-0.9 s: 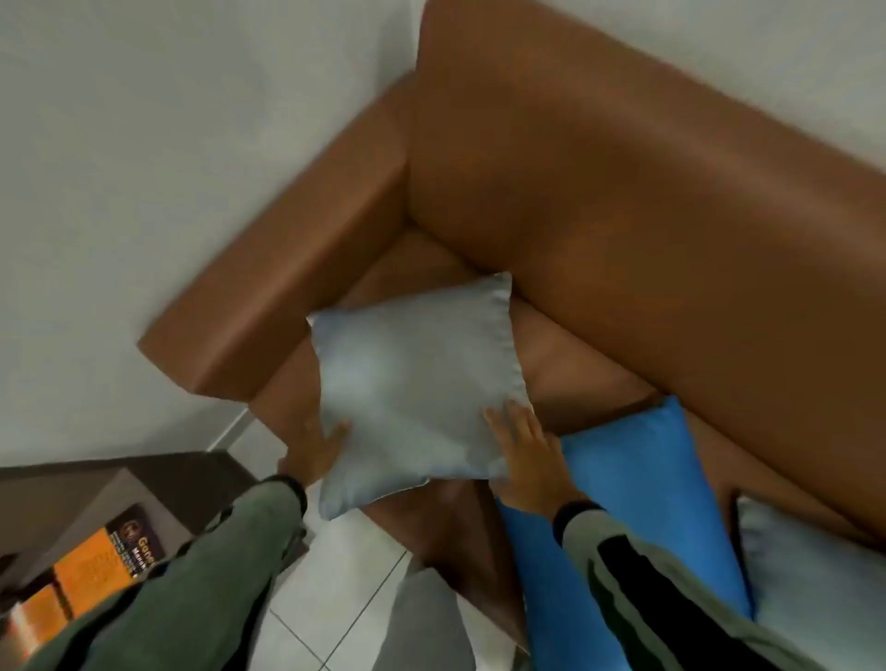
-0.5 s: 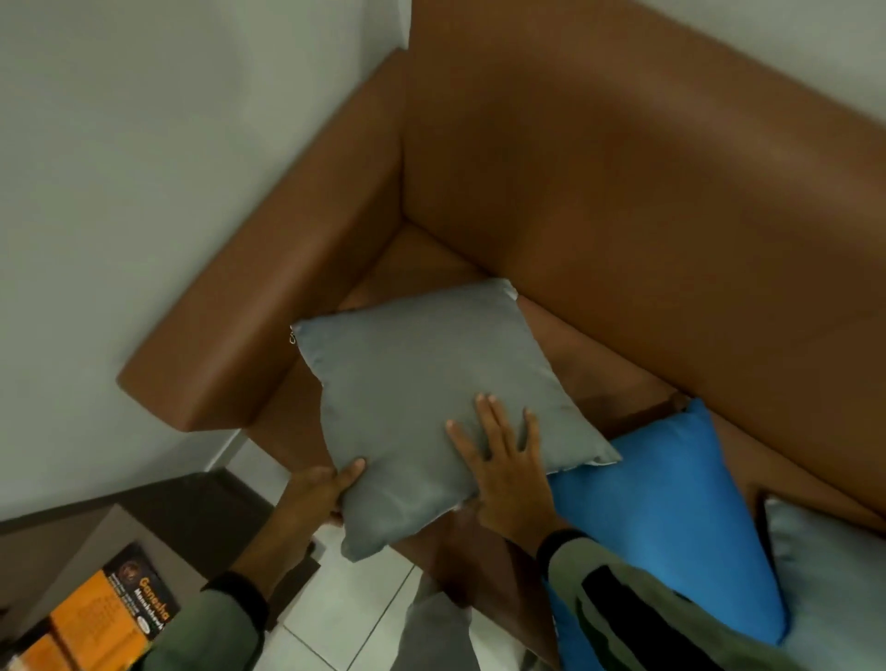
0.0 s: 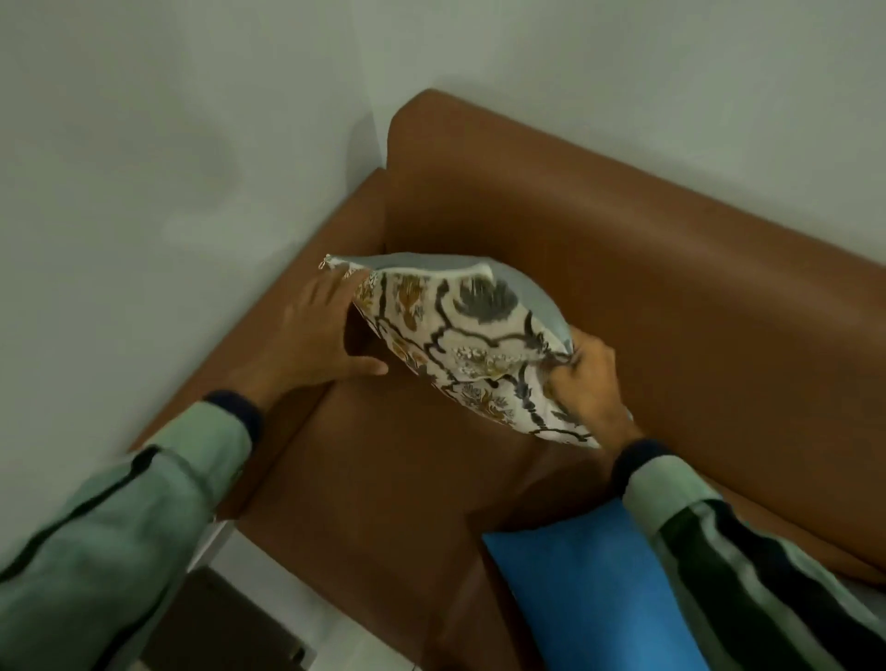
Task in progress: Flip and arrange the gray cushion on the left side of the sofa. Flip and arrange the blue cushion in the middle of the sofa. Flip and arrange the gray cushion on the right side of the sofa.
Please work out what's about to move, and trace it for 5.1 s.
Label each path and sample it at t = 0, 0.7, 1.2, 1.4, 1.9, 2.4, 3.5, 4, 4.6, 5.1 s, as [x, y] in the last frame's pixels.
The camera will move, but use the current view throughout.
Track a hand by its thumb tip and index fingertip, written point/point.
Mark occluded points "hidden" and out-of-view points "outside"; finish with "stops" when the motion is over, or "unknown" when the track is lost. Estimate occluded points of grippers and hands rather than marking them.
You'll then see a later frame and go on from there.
gray cushion with floral front: [457, 339] [480, 351] [480, 326] [469, 330] stops
blue cushion with fan pattern: [602, 602] [602, 602] [602, 602] [602, 602] [648, 641] [796, 584] [715, 449] stops
gray cushion with floral front: [855, 638] [855, 638] [855, 638] [855, 638] [855, 638] [855, 638] [855, 638] outside outside outside
left hand: [395, 362]/[367, 271] [456, 352]/[435, 281] [461, 321]/[421, 254] [448, 383]/[433, 340] [522, 638]/[522, 538] [646, 544]/[624, 473] [795, 652]/[798, 587] outside/[828, 602] outside outside
right hand: [546, 360]/[535, 340] [495, 367]/[533, 329] [499, 338]/[563, 290] [581, 419]/[628, 372] outside/[743, 661] outside outside outside outside outside

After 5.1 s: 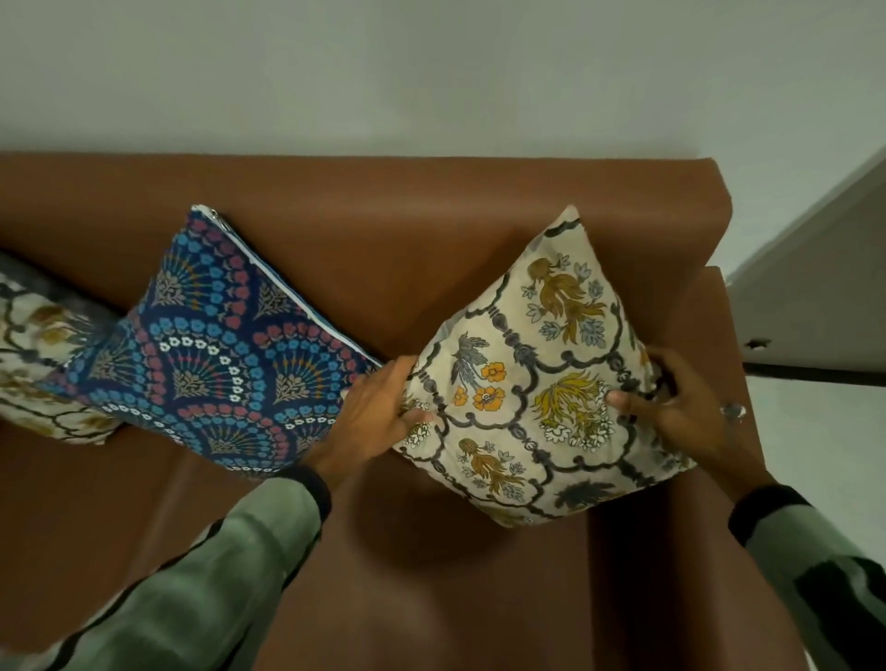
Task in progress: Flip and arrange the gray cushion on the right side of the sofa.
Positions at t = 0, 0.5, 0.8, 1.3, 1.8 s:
gray cushion with floral front: [537, 387] [530, 364] [547, 361] [545, 368] [524, 375]
left hand: [439, 414]/[418, 363] [391, 391]/[378, 318] [353, 396]/[365, 326] [305, 425]/[322, 383] [270, 395]/[255, 342]
right hand: [607, 399]/[626, 354] [620, 364]/[689, 309] [476, 390]/[468, 333] [477, 383]/[473, 329] [350, 403]/[351, 355]

